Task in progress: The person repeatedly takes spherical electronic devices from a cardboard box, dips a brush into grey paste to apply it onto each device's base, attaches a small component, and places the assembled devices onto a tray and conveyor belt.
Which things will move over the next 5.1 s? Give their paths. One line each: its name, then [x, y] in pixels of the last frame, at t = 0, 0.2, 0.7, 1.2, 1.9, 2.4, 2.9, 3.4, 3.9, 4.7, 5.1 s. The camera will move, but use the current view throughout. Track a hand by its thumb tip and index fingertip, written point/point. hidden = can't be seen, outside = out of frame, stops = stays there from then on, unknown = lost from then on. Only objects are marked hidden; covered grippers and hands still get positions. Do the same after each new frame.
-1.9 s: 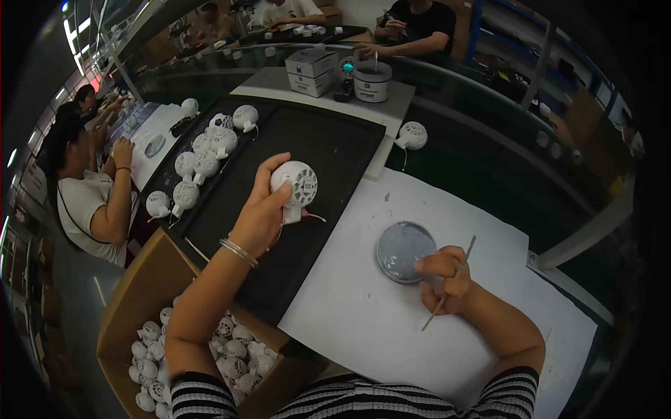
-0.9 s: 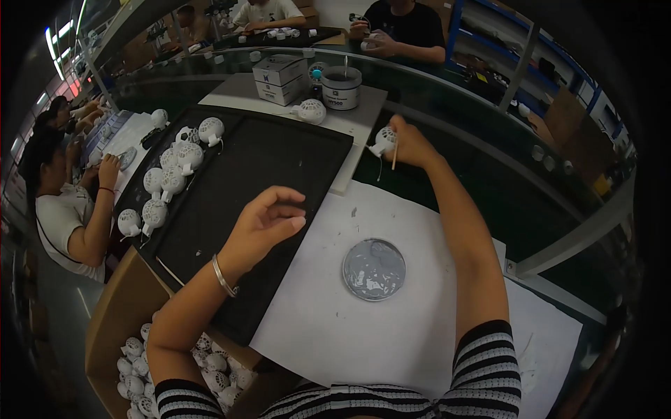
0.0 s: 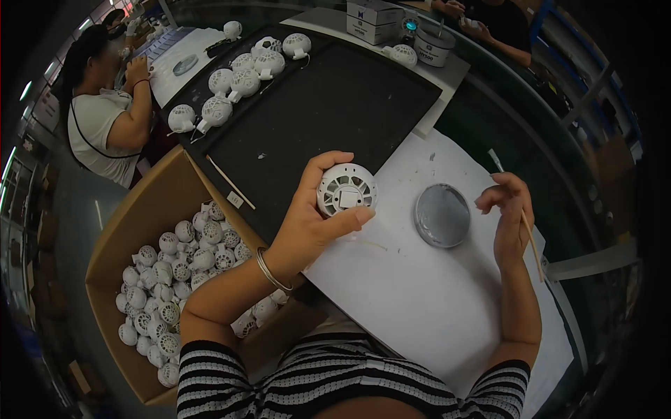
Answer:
wooden-handled paste brush: [522, 213] [517, 203] [504, 197] [507, 175] [502, 181] [475, 210] [493, 206] [446, 239] [460, 235] [480, 211] [489, 226]
white spherical device: [347, 192] [355, 197] [365, 217] [375, 221] [395, 240] [407, 248] [397, 222] [402, 227] [402, 250] [204, 226] hidden
left hand: [369, 221]/[348, 159] [376, 223]/[357, 166] [355, 209]/[368, 185] [366, 239]/[375, 189] [397, 257]/[397, 213] [409, 271]/[411, 219] [413, 277]/[398, 195] [408, 258]/[400, 195] [408, 263]/[414, 230] [202, 218]/[201, 205] [215, 246]/[218, 223]
right hand: [516, 195]/[496, 186] [514, 190]/[487, 189] [484, 193]/[480, 203] [485, 179]/[478, 191] [499, 168]/[488, 186] [455, 217]/[447, 232] [496, 207]/[480, 212] [423, 249]/[442, 252] [420, 260]/[448, 235] [452, 206]/[472, 194] [463, 214]/[480, 204]

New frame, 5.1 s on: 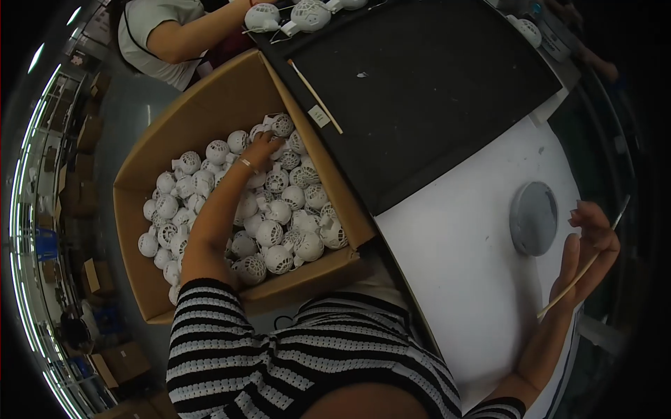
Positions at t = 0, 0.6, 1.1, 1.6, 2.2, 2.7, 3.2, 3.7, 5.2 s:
wooden-handled paste brush: [589, 263] [589, 271] [605, 270] [605, 301] [593, 236] [605, 226] [600, 221] [582, 233] [560, 261]
white spherical device: [263, 136] [283, 150] [453, 65] [542, 249] [527, 232] [517, 236] [527, 240] [524, 241] [524, 230]
left hand: [270, 165]/[280, 141] [235, 141]/[293, 118] [481, 96]/[425, 1] [560, 245]/[550, 209] [527, 262]/[532, 198] [526, 235]/[520, 204] [526, 275]/[531, 206] [525, 276]/[530, 211] [512, 267]/[534, 199]
right hand: [574, 236]/[589, 235] [577, 247]/[589, 245] [606, 254]/[590, 233] [611, 288]/[596, 254] [582, 217]/[566, 229] [600, 208]/[579, 224] [597, 202]/[578, 219] [591, 213]/[566, 236] [535, 239]/[555, 253]

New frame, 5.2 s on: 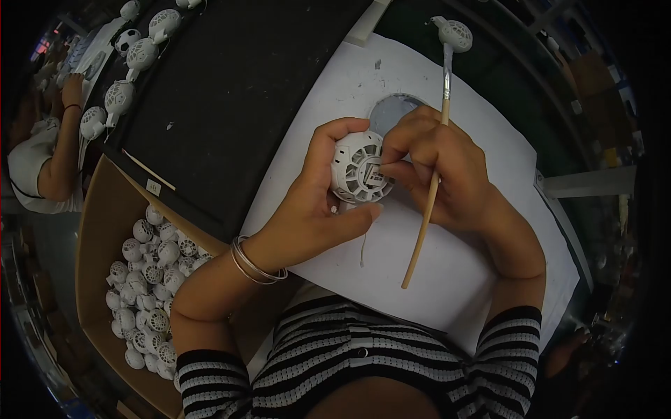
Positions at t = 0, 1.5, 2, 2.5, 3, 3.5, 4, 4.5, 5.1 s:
wooden-handled paste brush: [436, 168] [597, 274] [610, 315] [564, 153] [541, 131] [489, 106] [484, 89] [478, 90] [434, 121]
white spherical device: [455, 36] [579, 294] [575, 290] stops
white spherical device: hidden [436, 10] outside [263, 126] [265, 151] [307, 171] [311, 180] [329, 182] [359, 188]
left hand: [378, 212]/[363, 124] [411, 20]/[431, 3] [439, 4]/outside [191, 94]/[265, 66] [194, 120]/[273, 100] [295, 185]/[303, 124] [274, 174]/[307, 138] [318, 215]/[326, 139] [370, 232]/[359, 148]
right hand: [386, 165]/[417, 167] [573, 298]/[590, 276] [617, 276]/[627, 277] [558, 135]/[534, 127] [539, 112]/[500, 86] [466, 93]/[463, 125] [468, 78]/[455, 110] [472, 71]/[457, 102] [425, 102]/[411, 143]

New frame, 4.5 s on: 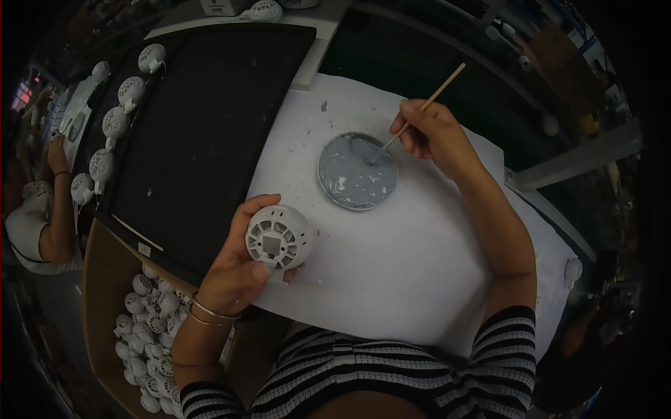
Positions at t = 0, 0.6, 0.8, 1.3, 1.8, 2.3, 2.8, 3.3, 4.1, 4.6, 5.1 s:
wooden-handled paste brush: [417, 113] [355, 170] [368, 181] [375, 181] [410, 131] [408, 108] [427, 86] [356, 174] [400, 202] [367, 214] [375, 209]
white spherical device: [279, 238] [287, 246] [286, 248] [265, 246] [281, 240] [290, 240] [299, 246] [292, 259] [264, 249] [291, 263] [277, 255]
left hand: [269, 269]/[275, 197] [315, 277]/[306, 199] [317, 276]/[309, 203] [320, 281]/[288, 192] [309, 285]/[284, 199] [313, 285]/[285, 201] [318, 281]/[300, 204] [323, 287]/[313, 214] [329, 287]/[282, 192] [343, 287]/[304, 200] [303, 246]/[300, 194]
right hand: [408, 96]/[399, 130] [342, 155]/[339, 193] [339, 209]/[336, 210] [394, 146]/[375, 184] [379, 138]/[389, 151] [390, 104]/[399, 127] [420, 64]/[414, 94] [347, 160]/[347, 191] [416, 207]/[389, 214] [322, 245]/[347, 217] [318, 244]/[352, 211]

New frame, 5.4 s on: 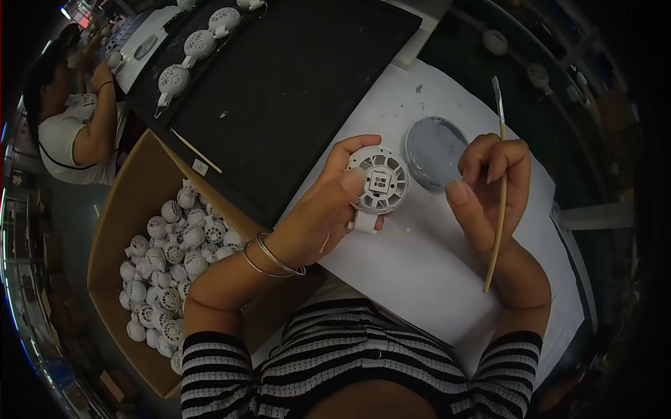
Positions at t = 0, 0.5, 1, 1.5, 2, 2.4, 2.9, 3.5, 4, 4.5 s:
wooden-handled paste brush: [503, 183] [495, 178] [531, 63] [522, 29] [511, 123] [530, 148] [499, 135] [522, 109] [523, 106] [487, 157]
white spherical device: [376, 179] [157, 91] [154, 68] [150, 35] hidden hidden hidden hidden hidden hidden
white spherical device: [538, 75] [538, 75] [538, 75] outside [345, 113] [343, 166] [355, 187] [369, 198] [395, 196] [396, 198]
left hand: [373, 188]/[379, 144] [142, 92]/[160, 67] [149, 63]/[140, 53] [218, 82]/[212, 59] [393, 164]/[347, 55] [377, 200]/[355, 119] [380, 204]/[372, 141] [393, 245]/[380, 155] [408, 246]/[405, 161] [414, 245]/[407, 164]
right hand: [445, 188]/[490, 172] [447, 177]/[480, 178] [517, 60]/[531, 52] [500, 22]/[511, 11] [460, 127]/[497, 95] [523, 131]/[495, 145] [471, 127]/[470, 150] [520, 88]/[503, 114] [542, 80]/[522, 107] [463, 144]/[448, 162]

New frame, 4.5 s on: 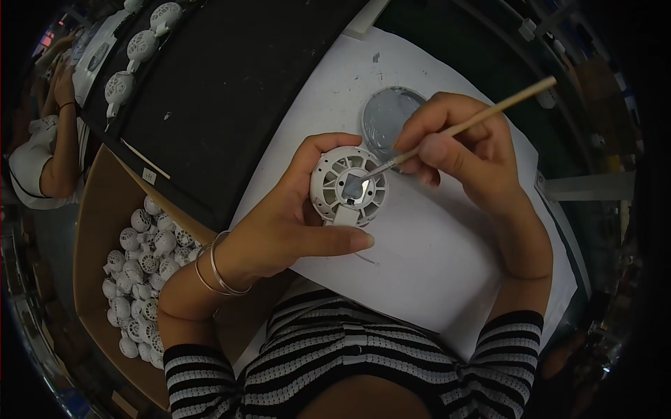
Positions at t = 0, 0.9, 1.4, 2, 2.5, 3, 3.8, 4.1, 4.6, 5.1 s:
wooden-handled paste brush: [458, 129] [441, 149] [539, 136] [494, 29] [492, 26] [457, 61] outside outside [511, 42] [506, 112]
white spherical device: [349, 186] [357, 182] [223, 92] [110, 71] [113, 70] [113, 70] [113, 70] [113, 70] [113, 70] hidden
white spherical device: [545, 96] [545, 96] [545, 96] [488, 31] [433, 20] [351, 81] [110, 59] [115, 53] [126, 41] [126, 41]
white spherical device: outside outside outside outside outside outside outside outside [423, 34] [291, 138]
left hand: [373, 243]/[359, 144] [382, 242]/[363, 132] [228, 101]/[210, 55] [99, 64]/[93, 50] [411, 118]/outside [385, 159]/[339, 16] [117, 55]/[107, 51] [146, 6]/outside [432, 96]/outside [269, 123]/[280, 99]
right hand: [424, 115]/[407, 139] [377, 189]/[408, 145] [478, 129]/[521, 121] [483, 42]/[489, 21] [502, 38]/[450, 8] [431, 74]/[425, 47] outside outside [484, 79]/[479, 27] [484, 95]/[463, 114]

